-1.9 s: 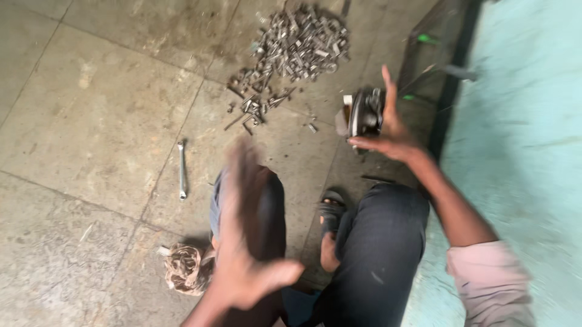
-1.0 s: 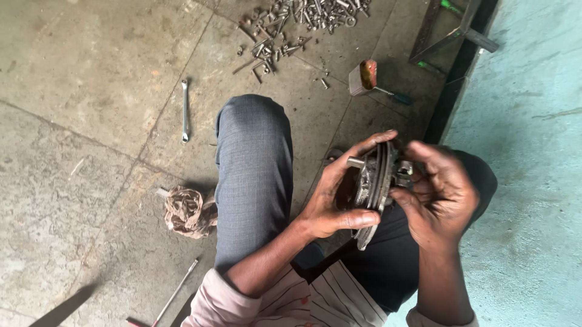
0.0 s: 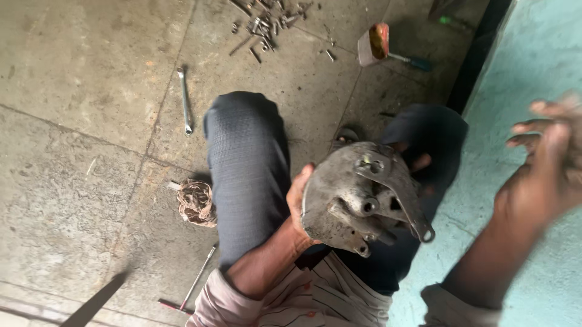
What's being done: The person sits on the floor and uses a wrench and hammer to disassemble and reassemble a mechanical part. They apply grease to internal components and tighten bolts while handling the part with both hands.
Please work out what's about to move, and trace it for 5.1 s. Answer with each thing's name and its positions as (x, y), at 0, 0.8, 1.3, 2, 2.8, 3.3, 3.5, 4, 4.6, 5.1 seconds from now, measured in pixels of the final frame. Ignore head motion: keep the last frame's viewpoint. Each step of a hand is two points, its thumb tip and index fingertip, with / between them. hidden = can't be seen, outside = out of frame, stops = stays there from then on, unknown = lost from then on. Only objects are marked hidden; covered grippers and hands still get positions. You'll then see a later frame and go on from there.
round metal brake plate with lever arm: (356, 197) (346, 168) (335, 155) (332, 144) (336, 147) (337, 145) (340, 145) (340, 142) (339, 154) (334, 159)
steel T-handle socket wrench: (388, 115) (455, 181) (495, 222) (387, 187) (512, 309) (398, 180) (544, 325) (404, 167) (418, 187) (490, 229)
left hand: (306, 170)/(355, 174) (305, 183)/(338, 150) (282, 151)/(327, 127) (284, 142)/(325, 126) (290, 136)/(332, 122) (290, 132)/(332, 122) (298, 133)/(340, 124) (298, 126)/(334, 121) (311, 148)/(324, 113) (305, 163)/(322, 104)
right hand: (529, 133)/(515, 114) (426, 155)/(426, 156) (433, 266)/(430, 246) (379, 262)/(393, 247) (424, 295)/(446, 276) (381, 260)/(394, 241) (435, 285)/(436, 270) (391, 266)/(399, 249) (395, 256)/(409, 243) (395, 258)/(414, 246)

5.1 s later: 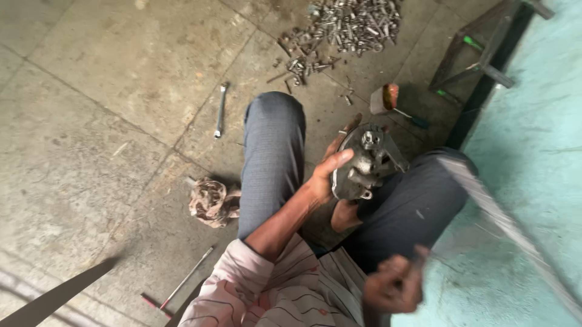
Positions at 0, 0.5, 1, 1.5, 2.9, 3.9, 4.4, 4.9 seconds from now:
round metal brake plate with lever arm: (363, 163) (365, 164) (362, 168) (360, 171) (360, 169) (362, 170) (373, 154) (381, 157)
steel T-handle socket wrench: (473, 236) (474, 242) (414, 196) (396, 207) (423, 231) (511, 262) (435, 201) (396, 171)
left hand: (346, 156)/(357, 126) (354, 159)/(354, 128) (347, 157)/(351, 127) (341, 145)/(365, 142) (351, 167)/(346, 113) (355, 168)/(341, 116) (383, 177)/(342, 105) (385, 175)/(363, 116)
right hand: (398, 251)/(414, 244) (402, 257)/(416, 245) (387, 249)/(396, 236) (382, 257)/(392, 249) (383, 263)/(392, 256) (428, 279)/(405, 282) (433, 200)/(436, 199) (431, 191)/(441, 178)

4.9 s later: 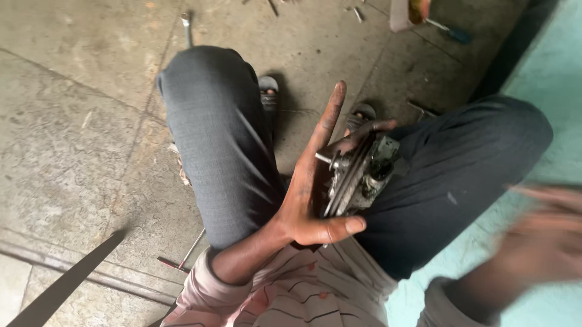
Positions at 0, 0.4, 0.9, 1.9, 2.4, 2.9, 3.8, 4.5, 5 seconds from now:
round metal brake plate with lever arm: (360, 177) (344, 205) (335, 217) (356, 260) (362, 270) (370, 262) (352, 214) (352, 213) (336, 208)
left hand: (363, 217)/(334, 94) (324, 222)/(364, 118) (330, 209)/(364, 146) (340, 310)/(370, 177) (361, 313)/(384, 181) (358, 295)/(395, 179) (359, 240)/(339, 191) (355, 230)/(334, 191) (340, 220)/(324, 188)
right hand: (454, 184)/(472, 160) (378, 191)/(392, 163) (363, 210)/(379, 172) (444, 294)/(432, 190) (372, 291)/(378, 248) (380, 291)/(370, 257) (361, 243)/(371, 184) (369, 227)/(379, 179) (372, 218)/(385, 174)

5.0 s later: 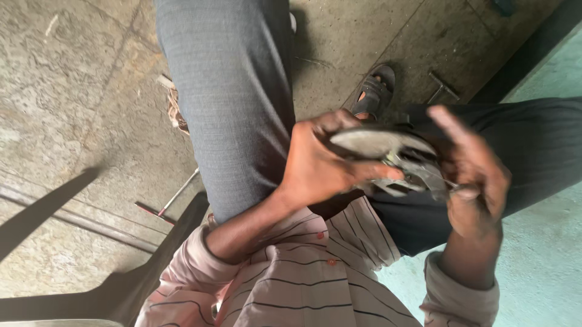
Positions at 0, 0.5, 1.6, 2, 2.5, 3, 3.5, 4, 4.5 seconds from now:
round metal brake plate with lever arm: (387, 159) (384, 169) (383, 162) (391, 166) (399, 162) (391, 151) (395, 146) (400, 149) (401, 146)
left hand: (391, 173)/(373, 135) (392, 174)/(388, 140) (381, 143)/(381, 141) (398, 161)/(397, 133) (405, 169)/(398, 124) (396, 154)/(383, 115) (398, 147)/(377, 126) (406, 155)/(401, 115) (403, 151)/(392, 108)
right hand: (435, 174)/(455, 125) (477, 204)/(490, 177) (504, 139)/(513, 115) (417, 179)/(424, 141) (425, 170)/(434, 137) (404, 158)/(413, 143) (428, 148)/(423, 127) (431, 154)/(438, 110) (424, 153)/(441, 128)

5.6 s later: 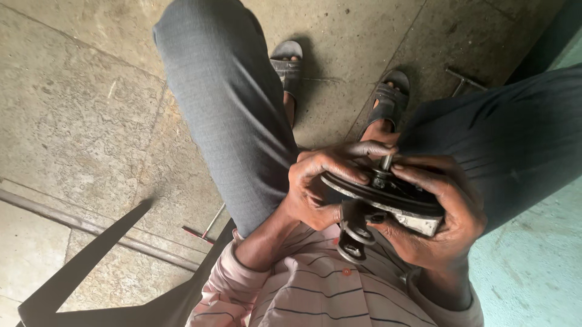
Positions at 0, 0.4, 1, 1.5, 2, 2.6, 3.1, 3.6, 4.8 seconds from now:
round metal brake plate with lever arm: (382, 195) (378, 196) (391, 189) (395, 188) (399, 169) (393, 159) (389, 156) (395, 158) (379, 159)
left hand: (363, 208)/(362, 177) (365, 215)/(368, 168) (375, 215)/(377, 163) (382, 214)/(379, 171) (382, 185)/(378, 141) (373, 163)/(371, 131) (382, 162)/(376, 129) (399, 155)/(392, 117) (389, 135)/(383, 129)
right hand: (368, 216)/(402, 167) (366, 211)/(390, 166) (373, 211)/(400, 154) (382, 203)/(398, 157) (389, 177)/(402, 130) (384, 172)/(389, 132) (380, 167)/(382, 133) (400, 169)/(396, 127) (379, 152)/(391, 132)

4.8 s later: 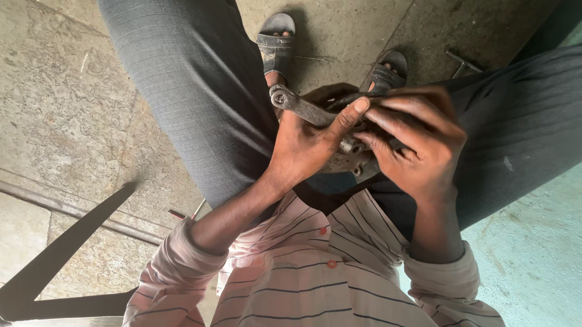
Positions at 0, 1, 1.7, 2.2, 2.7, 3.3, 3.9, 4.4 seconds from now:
round metal brake plate with lever arm: (355, 136) (387, 150) (391, 168) (383, 166) (381, 172) (384, 177) (451, 194) (409, 140)
left hand: (365, 109)/(362, 103) (397, 187)/(383, 110) (380, 217)/(380, 156) (382, 219)/(369, 141) (373, 232)/(368, 164) (371, 233)/(371, 162) (453, 239)/(468, 243) (410, 236)/(407, 228)
right hand: (356, 128)/(367, 106) (393, 151)/(428, 121) (376, 184)/(402, 138) (362, 185)/(392, 140) (382, 216)/(391, 159) (391, 213)/(401, 159) (559, 292)/outside (451, 175)/(450, 124)

